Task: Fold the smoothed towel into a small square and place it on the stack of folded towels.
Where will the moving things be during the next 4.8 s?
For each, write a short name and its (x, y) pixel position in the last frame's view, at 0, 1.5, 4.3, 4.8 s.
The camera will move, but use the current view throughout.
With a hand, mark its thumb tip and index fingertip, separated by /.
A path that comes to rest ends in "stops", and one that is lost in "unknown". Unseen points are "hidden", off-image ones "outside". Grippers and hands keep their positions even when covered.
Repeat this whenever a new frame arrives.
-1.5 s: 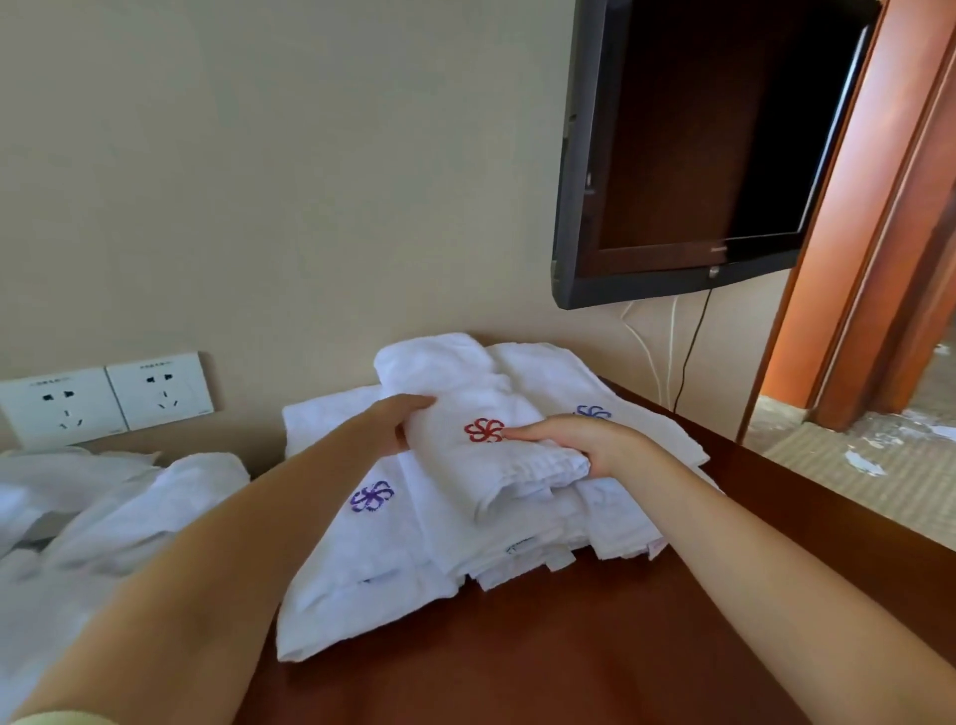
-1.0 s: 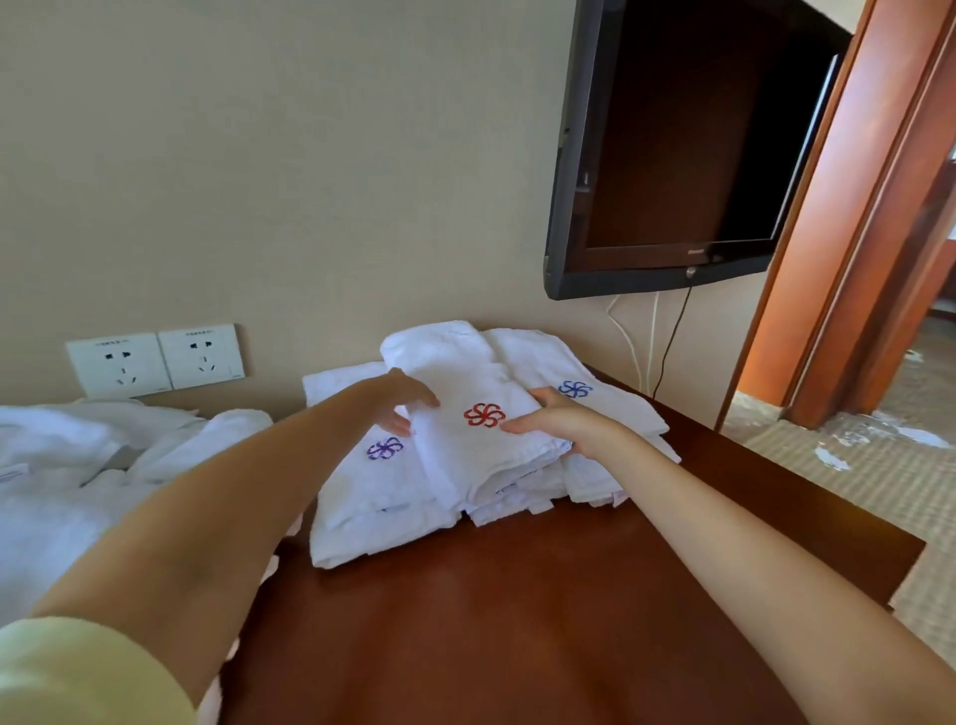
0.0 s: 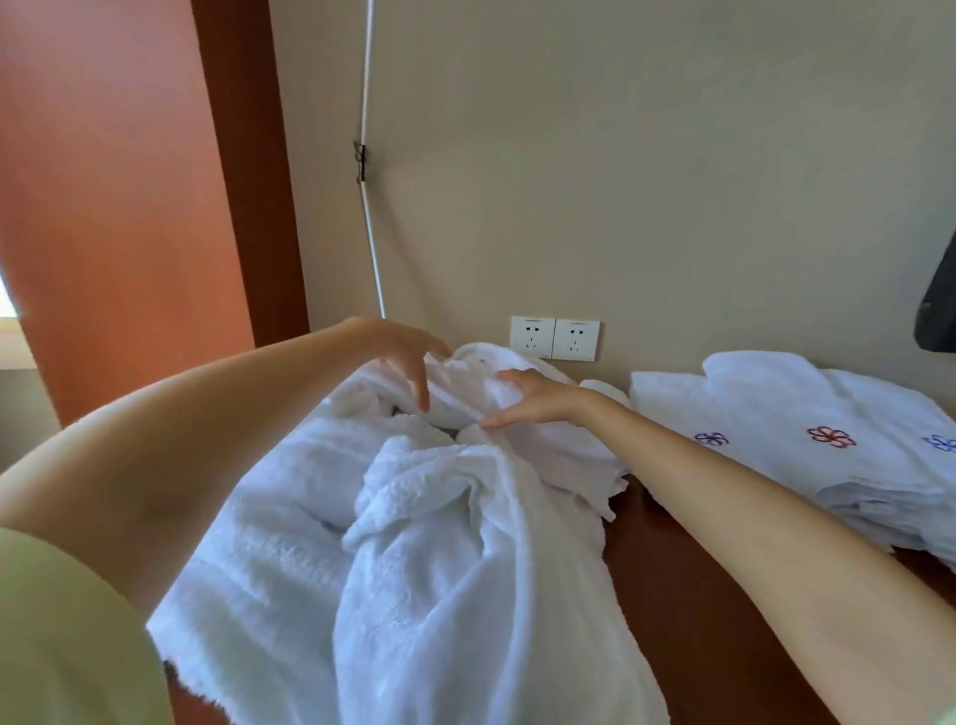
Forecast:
white towel with red flower logo: (500, 404) (758, 378) (756, 442) (869, 549)
left hand: (429, 412)/(448, 357) (742, 260)/(735, 286) (748, 368)/(776, 363) (718, 450)/(741, 474)
right hand: (478, 420)/(497, 373) (849, 311)/(841, 329) (935, 501)/(911, 498) outside

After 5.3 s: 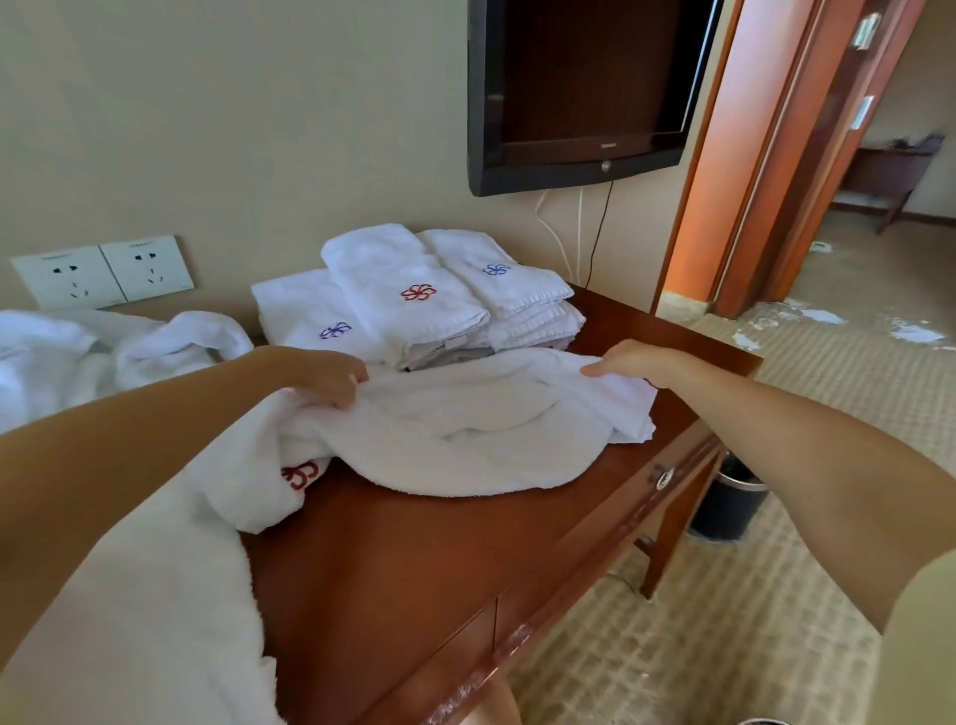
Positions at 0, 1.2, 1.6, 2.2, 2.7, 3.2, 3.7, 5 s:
white towel with red flower logo: (448, 423) (448, 436) (463, 444) (448, 447) (447, 449) (448, 446) (485, 439) (492, 439)
left hand: (342, 400)/(359, 394) (556, 415)/(536, 422) (535, 416)/(521, 434) (555, 457)/(570, 415) (559, 449)/(571, 416) (580, 420)/(575, 414) (586, 385)/(557, 404) (533, 408)/(525, 423)
right hand: (577, 369)/(597, 371) (627, 334)/(631, 332) (668, 391)/(678, 401) (682, 475)/(673, 476) (710, 469)/(696, 470) (661, 471)/(665, 473) (752, 411)/(739, 410) (693, 367)/(709, 354)

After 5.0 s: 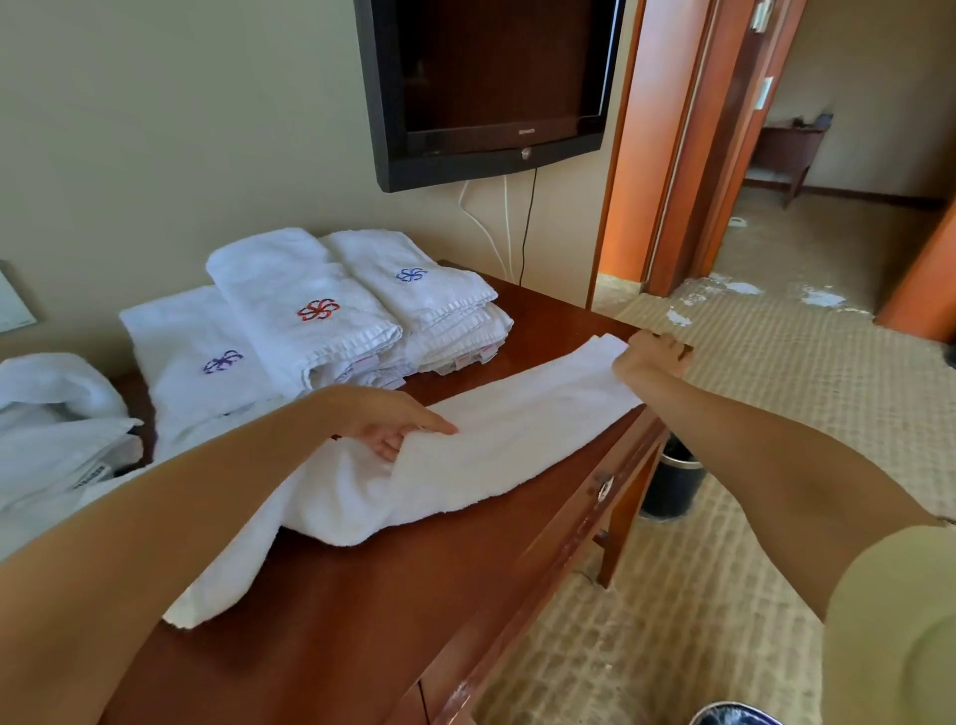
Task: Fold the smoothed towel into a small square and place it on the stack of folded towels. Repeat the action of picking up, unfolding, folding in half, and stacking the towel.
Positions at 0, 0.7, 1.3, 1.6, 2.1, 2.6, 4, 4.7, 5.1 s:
white towel with red flower logo: (418, 466) (406, 483) (400, 516) (425, 488) (434, 480) (432, 498) (427, 468) (420, 471) (380, 460)
left hand: (456, 433)/(451, 448) (270, 535)/(248, 508) (165, 609)/(197, 569) (202, 538)/(199, 512) (235, 554)/(243, 534) (221, 644)/(218, 634) (139, 559)/(141, 537) (47, 424)/(15, 423) (241, 324)/(261, 343)
right hand: (625, 364)/(639, 348) (368, 493)/(373, 482) (452, 483)/(442, 488) (476, 462)/(468, 459) (469, 470)/(489, 454) (508, 496)/(488, 474) (330, 457)/(323, 436) (73, 505)/(84, 468) (383, 307)/(338, 325)

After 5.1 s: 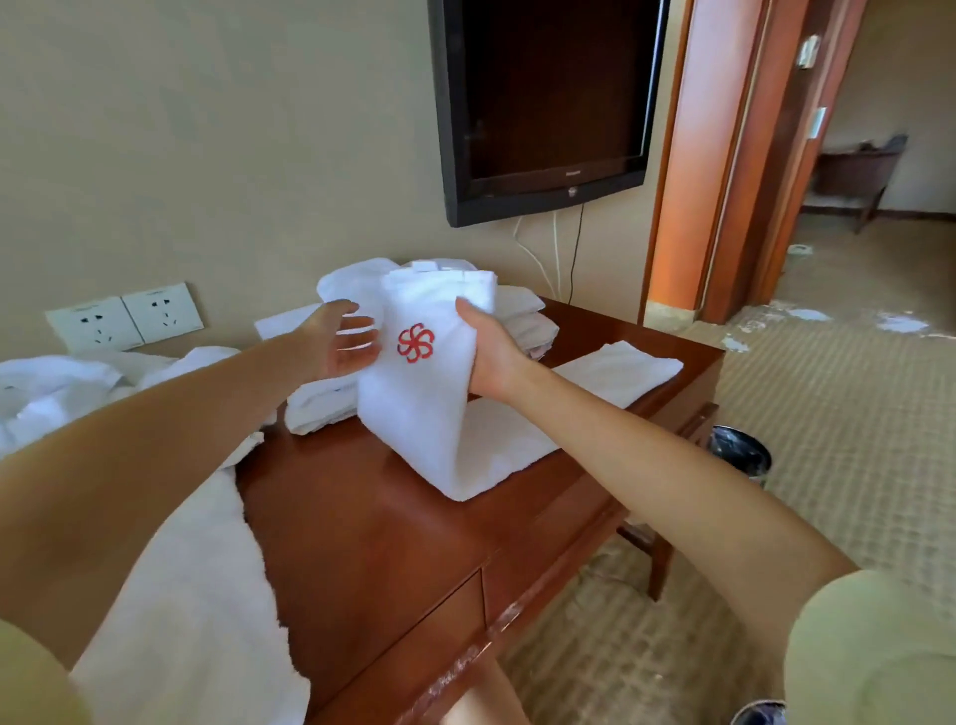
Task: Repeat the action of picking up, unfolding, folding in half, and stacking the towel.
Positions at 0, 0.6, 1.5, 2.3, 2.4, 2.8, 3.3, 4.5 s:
white towel with red flower logo: (456, 411) (571, 392) (569, 397) (378, 286) (369, 253) (375, 246) (386, 294) (314, 321)
left hand: (363, 313)/(376, 326) (514, 391)/(503, 381) (483, 413)/(455, 396) (380, 202)/(398, 220) (355, 175)/(380, 195) (330, 195)/(343, 211) (371, 302)/(334, 286) outside
right hand: (461, 298)/(428, 314) (642, 333)/(631, 348) (509, 410)/(513, 404) (409, 192)/(399, 215) (416, 220)/(400, 242) (396, 249)/(398, 267) (401, 298)/(419, 313) outside

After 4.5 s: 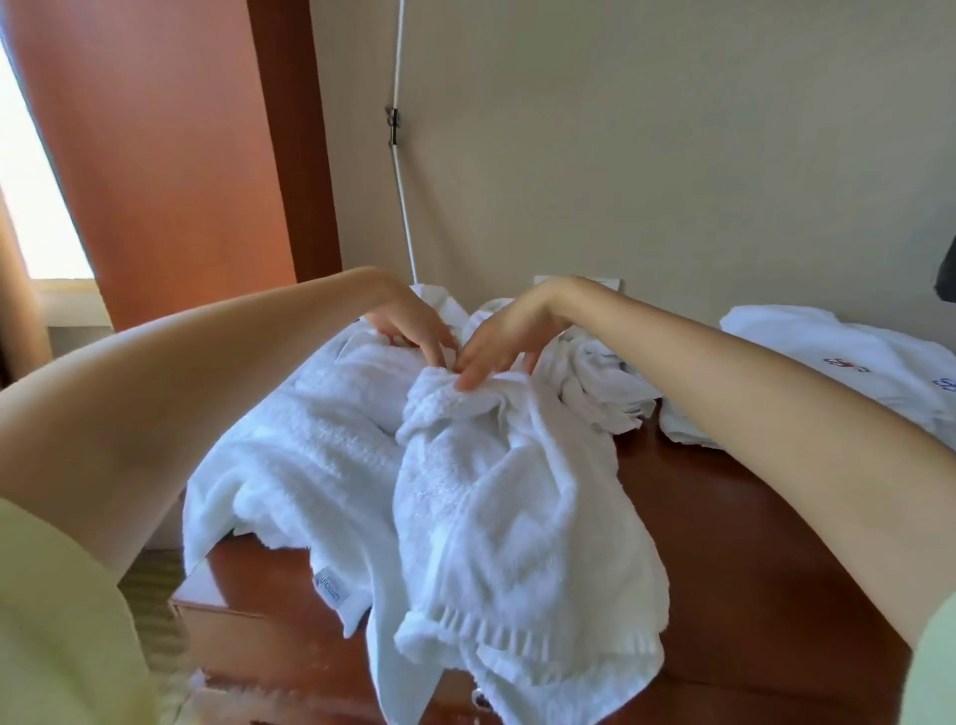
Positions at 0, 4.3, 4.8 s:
white towel with red flower logo: hidden (853, 540) (846, 509)
right hand: (453, 384)/(454, 386) outside outside

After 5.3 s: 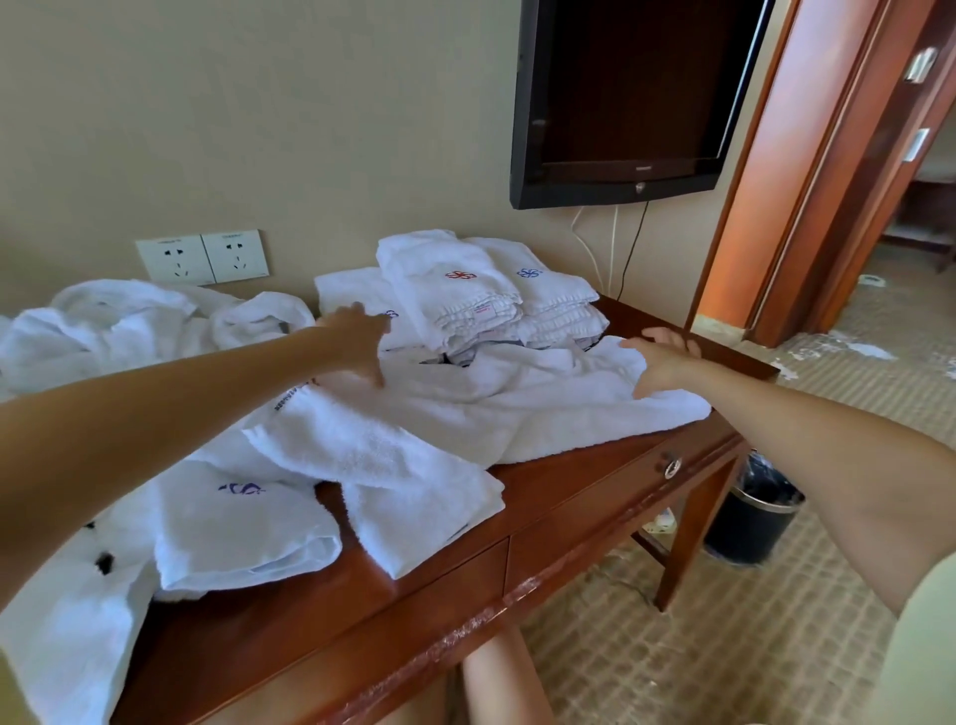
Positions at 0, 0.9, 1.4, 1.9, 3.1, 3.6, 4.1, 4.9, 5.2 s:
white towel with red flower logo: (485, 407) (507, 432) (511, 418) (497, 412) (503, 396) (518, 436) (516, 413) (501, 419) (499, 422)
right hand: (633, 396)/(622, 348) (724, 465)/(718, 451) unknown

